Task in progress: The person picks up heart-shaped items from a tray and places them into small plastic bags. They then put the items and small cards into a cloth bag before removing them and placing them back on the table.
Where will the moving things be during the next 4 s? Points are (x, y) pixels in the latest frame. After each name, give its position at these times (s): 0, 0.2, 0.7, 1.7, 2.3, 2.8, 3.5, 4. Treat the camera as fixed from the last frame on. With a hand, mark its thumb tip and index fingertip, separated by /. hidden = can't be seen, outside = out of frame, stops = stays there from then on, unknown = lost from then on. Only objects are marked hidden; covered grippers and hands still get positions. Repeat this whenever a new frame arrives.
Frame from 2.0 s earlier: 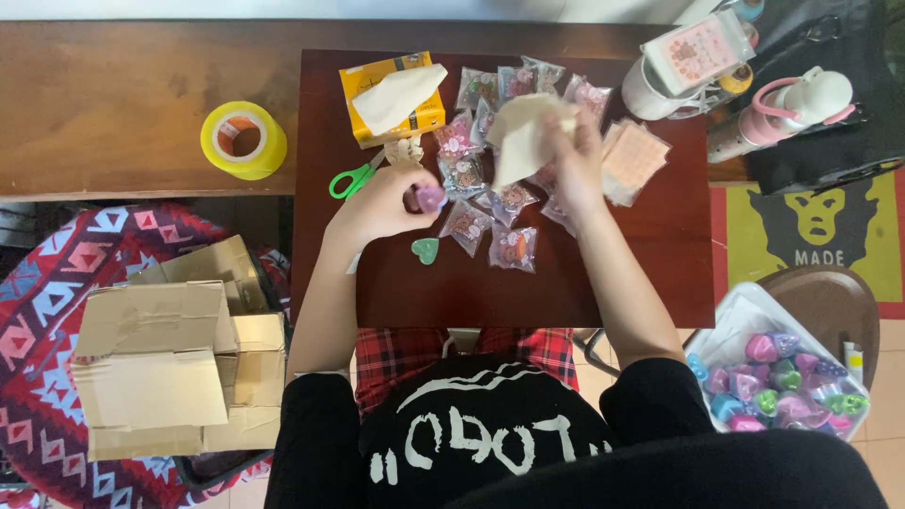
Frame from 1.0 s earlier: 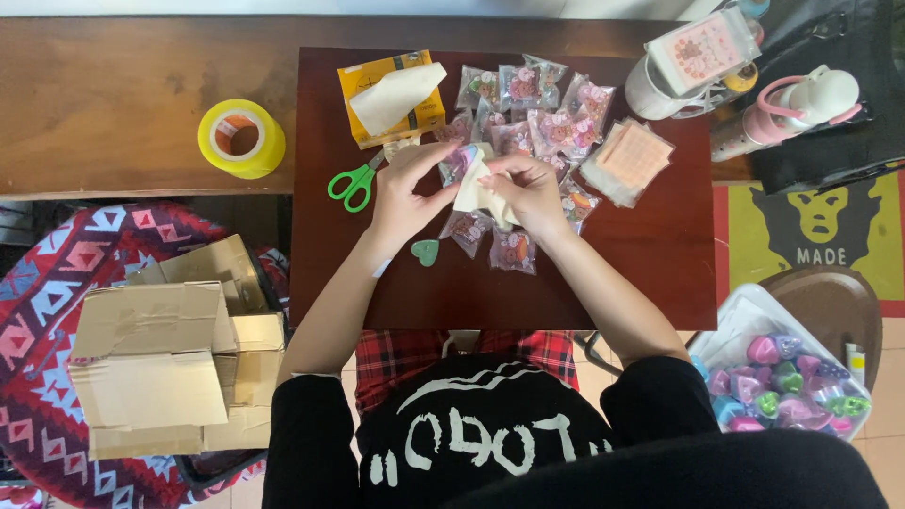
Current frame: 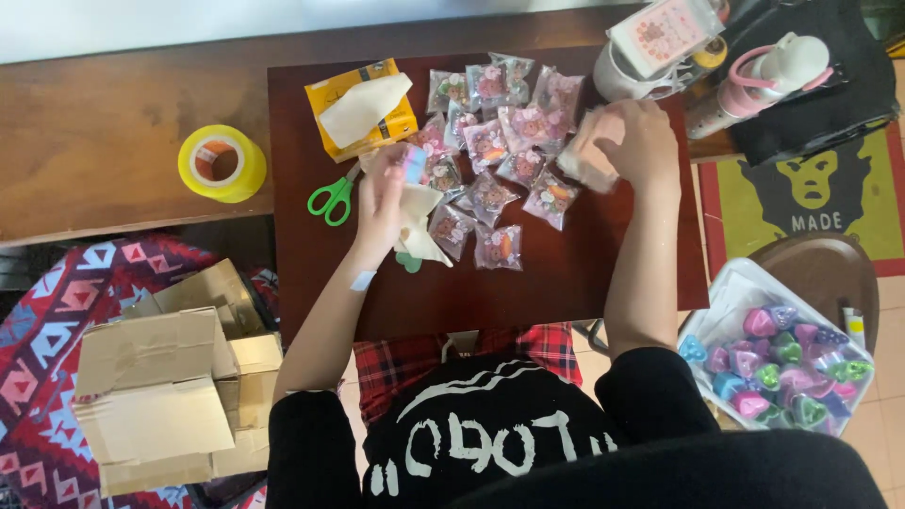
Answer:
cream paper tissue: (419, 223) (425, 227) (427, 228) (533, 200) (465, 189) (436, 239) (422, 208) (432, 220)
purple and blue heart: (412, 164) (426, 167) (426, 169) (578, 160) (509, 117) (454, 176) (462, 160) (463, 167)
small pink-backed plastic bag: (594, 139) (598, 143) (606, 129) (597, 150) (539, 96) (460, 142) (410, 133) (422, 164)
stack of empty pink plastic bags: (591, 156) (593, 159) (599, 149) (604, 174) stops
left hand: (399, 168)/(413, 153) (414, 171)/(426, 151) (411, 172)/(427, 155) (588, 160)/(577, 154) (497, 110)/(508, 101) (451, 187)/(450, 163) (410, 154)/(390, 147) (438, 172)/(433, 165)
right hand: (598, 137)/(608, 107) (610, 136)/(623, 115) (624, 116)/(622, 98) (600, 126)/(584, 128) (584, 119)/(568, 145) (500, 162)/(509, 157) (468, 184)/(467, 146) (471, 186)/(460, 152)

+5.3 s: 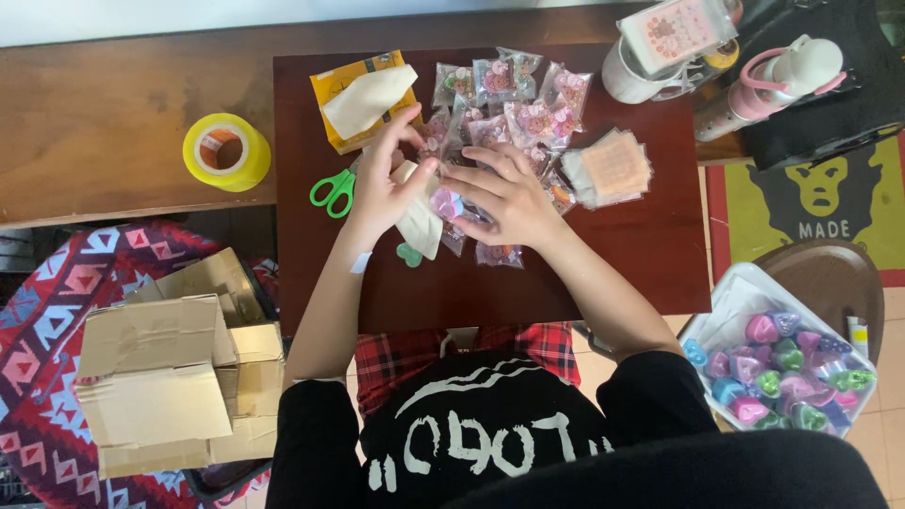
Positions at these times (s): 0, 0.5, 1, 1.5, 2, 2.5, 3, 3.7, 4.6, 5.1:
cream paper tissue: (419, 219) (429, 217) (433, 203) (438, 208) (439, 208) (442, 205) (453, 212) (447, 213) (462, 219) (465, 214)
purple and blue heart: (447, 202) (447, 193) (451, 186) (451, 187) (449, 186) (453, 180) (460, 175) (454, 190) (464, 182) (469, 169)
small pink-backed plastic bag: (428, 158) (433, 167) (437, 159) (441, 157) (441, 148) (443, 151) (451, 165) (448, 166) (466, 168) (466, 164)
left hand: (433, 165)/(416, 112) (430, 161)/(427, 156) (434, 161)/(435, 154) (434, 159)/(431, 161) (434, 163)/(429, 163) (433, 159)/(426, 157) (440, 174)/(433, 167) (428, 169)/(427, 159) (443, 178)/(441, 173) (445, 182)/(442, 176)
right hand: (454, 216)/(446, 183) (453, 213)/(449, 176) (453, 210)/(458, 164) (452, 211)/(458, 166) (450, 208)/(456, 163) (453, 205)/(462, 162) (455, 196)/(474, 158) (452, 213)/(461, 174) (453, 202)/(485, 178) (469, 184)/(489, 165)

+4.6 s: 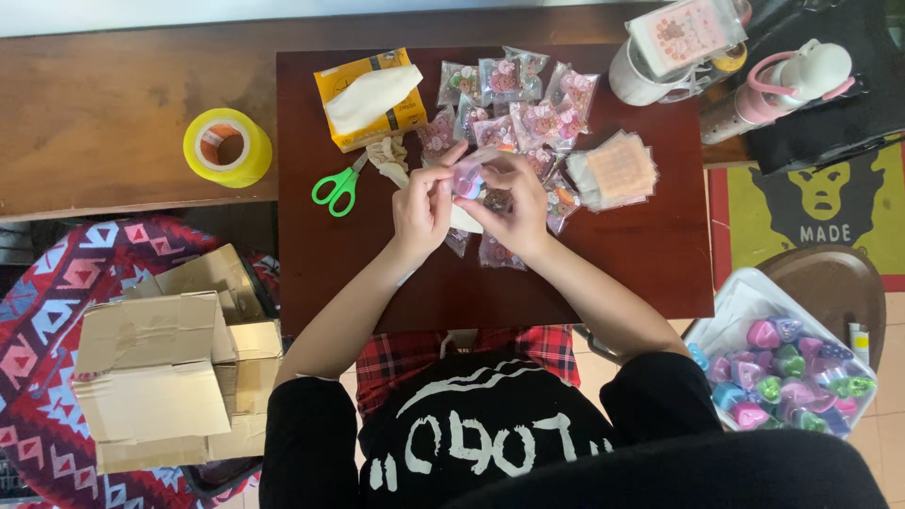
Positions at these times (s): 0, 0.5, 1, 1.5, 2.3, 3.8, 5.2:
cream paper tissue: (465, 218) (469, 213) (469, 219) (460, 214) (450, 213) (450, 226) (446, 236)
purple and blue heart: (468, 181) (473, 168) (478, 172) (467, 165) (461, 162) (469, 180) (477, 167)
left hand: (447, 176)/(446, 171) (448, 180)/(446, 175) (457, 179)/(456, 174) (458, 176)/(445, 162) (453, 172)/(450, 148) (457, 178)/(465, 161) (469, 186)/(462, 176)
right hand: (457, 201)/(490, 177) (474, 183)/(494, 164) (476, 181)/(499, 165) (472, 184)/(479, 156) (478, 183)/(483, 177) (474, 178)/(484, 165) (475, 181)/(494, 146)

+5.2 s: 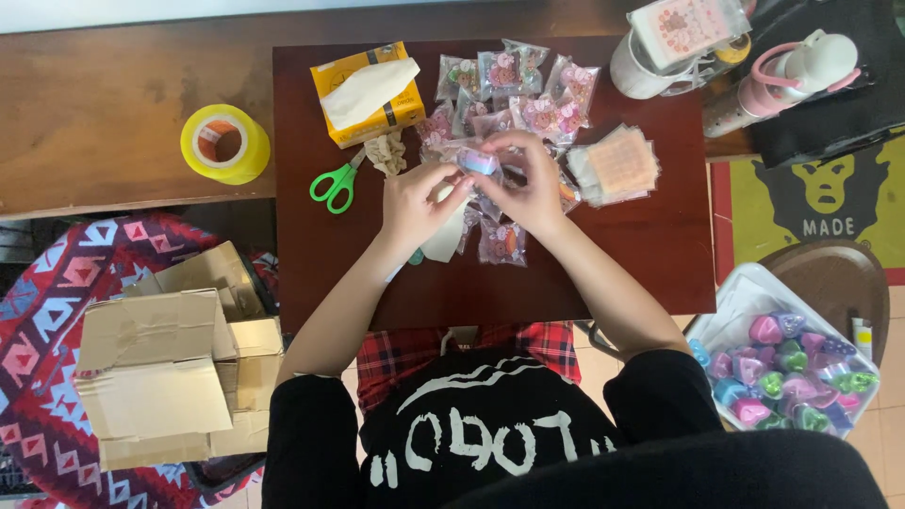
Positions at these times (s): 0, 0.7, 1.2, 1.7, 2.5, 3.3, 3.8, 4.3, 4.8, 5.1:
small pink-backed plastic bag: (468, 157) (469, 162) (466, 167) (464, 169) (467, 185) (475, 176) (472, 173) (475, 175) (473, 178) (473, 168)
left hand: (469, 181)/(462, 170) (455, 165)/(447, 157) (442, 160)/(439, 157) (442, 163)/(440, 156) (444, 169)/(439, 164) (461, 172)/(455, 162) (446, 167)/(438, 167) (445, 168)/(448, 165) (451, 174)/(451, 165) (447, 171)/(442, 130)
right hand: (475, 175)/(494, 140) (487, 162)/(490, 146) (494, 158)/(495, 149) (487, 166)/(489, 157) (485, 169)/(494, 162) (494, 160)/(500, 145) (499, 152)/(513, 132) (500, 155)/(495, 152) (491, 167)/(494, 158) (500, 159)/(511, 136)

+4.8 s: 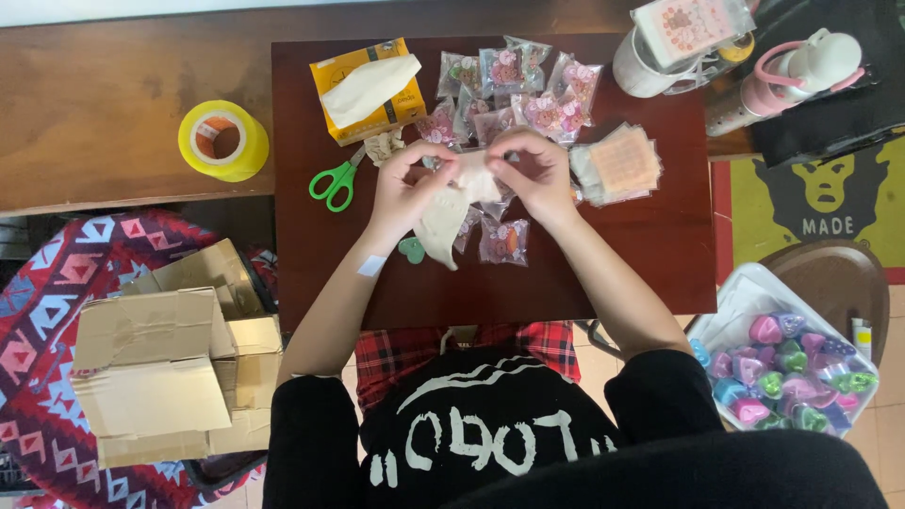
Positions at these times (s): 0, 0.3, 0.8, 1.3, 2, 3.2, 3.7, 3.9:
cream paper tissue: (441, 223) (438, 219) (417, 197) (402, 193) (388, 275) (456, 225) (474, 215) (464, 214)
small pink-backed plastic bag: (475, 175) (475, 165) (478, 149) (488, 156) (487, 152) hidden hidden hidden
small pink-backed plastic bag: hidden hidden hidden hidden (614, 155) (552, 148) (561, 159) (562, 159)
stack of empty pink plastic bags: (617, 165) (617, 165) (617, 165) (617, 165) (607, 168) (581, 162) stops
left hand: (452, 171)/(453, 162) (449, 168)/(444, 127) (408, 137)/(400, 119) (386, 122)/(399, 119) (416, 259)/(402, 224) (508, 173)/(511, 147) (528, 162)/(536, 163) (514, 164)/(514, 165)
right hand: (493, 164)/(496, 155) (502, 157)/(514, 133) (466, 182)/(469, 157) (494, 143)/(495, 123) (604, 154)/(631, 126) (553, 132)/(556, 102) (564, 121)/(561, 108) (564, 120)/(560, 112)

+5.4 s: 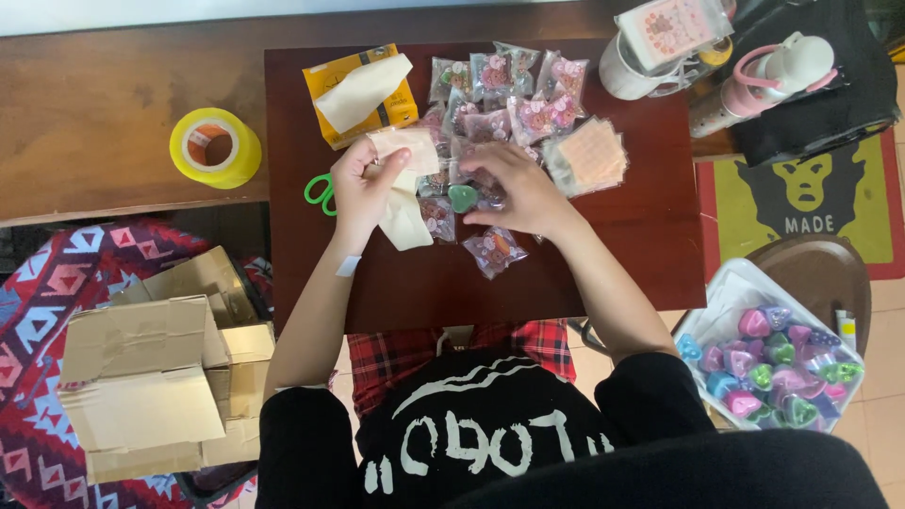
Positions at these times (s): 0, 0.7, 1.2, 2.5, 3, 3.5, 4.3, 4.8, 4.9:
cream paper tissue: (403, 216) (416, 205) (460, 202) (454, 186) (455, 201) (448, 222) (450, 224) (422, 218) (421, 218)
green heart: (462, 198) (449, 209) (464, 175) hidden (455, 178) (457, 186) (462, 185) (461, 182) (479, 168)
small pink-backed plastic bag: (404, 150) (398, 143) (425, 177) (421, 176) (425, 173) (431, 180) (436, 181) (404, 160) (406, 163)
left hand: (407, 156)/(403, 145) (398, 149)/(393, 138) (446, 188)/(427, 162) (432, 192)/(407, 162) (446, 190)/(418, 165) (455, 198)/(418, 169) (458, 204)/(420, 168) (402, 161)/(403, 162) (402, 159)/(405, 166)
right hand: (466, 219)/(463, 166) (446, 241)/(441, 198) (461, 202)/(463, 163) (479, 192)/(482, 192) (465, 191)/(467, 168) (458, 224)/(456, 173) (465, 210)/(457, 173) (465, 206)/(459, 168) (475, 198)/(480, 156)

